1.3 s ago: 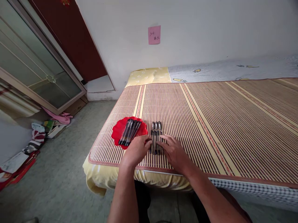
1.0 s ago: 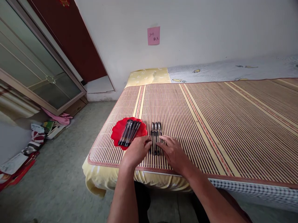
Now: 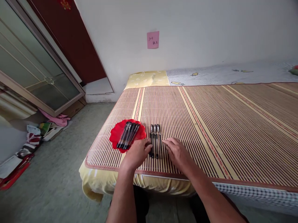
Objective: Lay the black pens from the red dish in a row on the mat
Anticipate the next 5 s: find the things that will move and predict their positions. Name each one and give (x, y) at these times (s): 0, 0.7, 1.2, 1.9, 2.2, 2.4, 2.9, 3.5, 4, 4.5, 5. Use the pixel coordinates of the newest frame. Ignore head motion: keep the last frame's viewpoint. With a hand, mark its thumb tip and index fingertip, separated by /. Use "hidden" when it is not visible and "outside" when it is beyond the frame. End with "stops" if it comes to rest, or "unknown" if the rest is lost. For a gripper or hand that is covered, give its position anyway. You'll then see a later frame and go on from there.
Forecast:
black pen with clear barrel: (122, 135) (122, 135) (122, 135) (131, 123) (143, 120) (141, 124) (145, 129) (157, 133) (170, 148) (143, 133) (140, 133)
clear and black pen cap: hidden hidden hidden (135, 112) (143, 108) (143, 113) (148, 118) (162, 124) (194, 127) (164, 125) (164, 126)
left hand: (152, 145)/(153, 150) (148, 141)/(150, 145) (119, 135)/(120, 136) (133, 126)/(134, 127) (148, 119)/(145, 121) (143, 124)/(141, 125) (148, 129)/(146, 129) (161, 132)/(161, 136) (180, 145)/(174, 151) (147, 126)/(146, 131) (144, 127)/(144, 130)
right hand: (167, 145)/(160, 141) (162, 149)/(156, 144) (169, 141)/(164, 137) (179, 132)/(174, 131) (174, 138)/(168, 136) (163, 147)/(160, 143) (160, 147)/(159, 143) (170, 137)/(165, 134) (194, 127)/(189, 125) (163, 124)/(162, 122) (165, 127)/(162, 122)

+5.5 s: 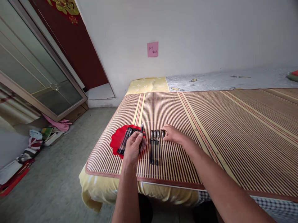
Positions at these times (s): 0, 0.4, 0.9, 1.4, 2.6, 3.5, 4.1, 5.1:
right hand: (163, 139)/(159, 133) (161, 139)/(159, 131) (159, 137)/(154, 133) (158, 136)/(156, 131) (155, 135)/(154, 131) (158, 134)/(156, 132) (161, 133)/(158, 127) (164, 148)/(159, 142)

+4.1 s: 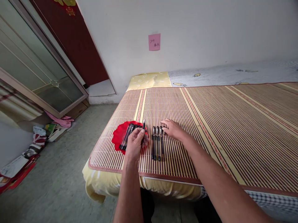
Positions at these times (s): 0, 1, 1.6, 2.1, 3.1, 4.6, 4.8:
black pen with clear barrel: (143, 134) (143, 135) (144, 135) (145, 135) (156, 140) outside outside
left hand: (145, 129)/(145, 132) (145, 129)/(145, 132) (147, 129)/(147, 133) (148, 129)/(147, 133) (161, 134)/(158, 136) (205, 220)/(199, 220) outside/(190, 217)
right hand: (163, 129)/(160, 123) (166, 144)/(161, 138) (165, 150)/(160, 145) (165, 153)/(161, 148) (171, 137)/(167, 138) (214, 206)/(201, 194) (212, 218)/(198, 203)

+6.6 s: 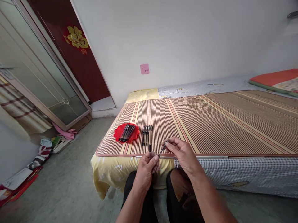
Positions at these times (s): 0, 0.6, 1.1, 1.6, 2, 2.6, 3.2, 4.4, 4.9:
black pen with clear barrel: (151, 157) (151, 151) (150, 141) stops
thin black pen refill: (162, 151) (155, 144) (154, 138) stops
left hand: (159, 154)/(157, 158) (154, 143)/(156, 149) (152, 139)/(153, 140) (149, 149)/(153, 143) (148, 149)/(154, 144) stops
right hand: (165, 143)/(163, 143) (155, 133)/(156, 135) (152, 132)/(154, 133) (153, 134)/(154, 134) (156, 140)/(153, 135) (155, 138)/(153, 134) (157, 143)/(152, 138) (155, 140)/(153, 137) (155, 140)/(152, 137)

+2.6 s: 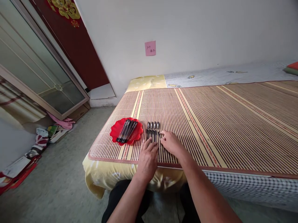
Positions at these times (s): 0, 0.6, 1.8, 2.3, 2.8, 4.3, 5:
black pen with clear barrel: (123, 131) (123, 131) (123, 131) (123, 131) (123, 131) (123, 131) (133, 136)
left hand: (156, 151)/(161, 146) (156, 151)/(161, 147) (154, 151)/(161, 148) (156, 152)/(162, 149) (157, 153)/(164, 150) (120, 136)/(121, 134) (133, 144)/(134, 146)
right hand: (163, 139)/(159, 133) (164, 145)/(158, 138) (162, 142)/(159, 137) (161, 141)/(158, 137) (162, 139)/(159, 135) (188, 194)/(190, 196) (213, 187)/(216, 199)

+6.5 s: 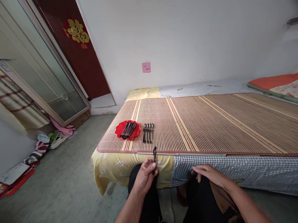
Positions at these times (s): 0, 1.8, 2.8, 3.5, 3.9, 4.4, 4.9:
black pen with clear barrel: (155, 159) (155, 158) (156, 159) (154, 162) (154, 151) (164, 120) (163, 122)
left hand: (156, 164)/(154, 162) (155, 162)/(155, 163) (156, 163)/(155, 164) (156, 167)/(153, 166) (154, 153)/(154, 156) (165, 121)/(164, 122) (163, 124)/(162, 128)
right hand: (191, 166)/(197, 181) (182, 168)/(191, 176) (182, 169)/(192, 178) (177, 171)/(187, 180) (173, 157)/(170, 160) (167, 113)/(165, 115) (165, 116)/(166, 119)

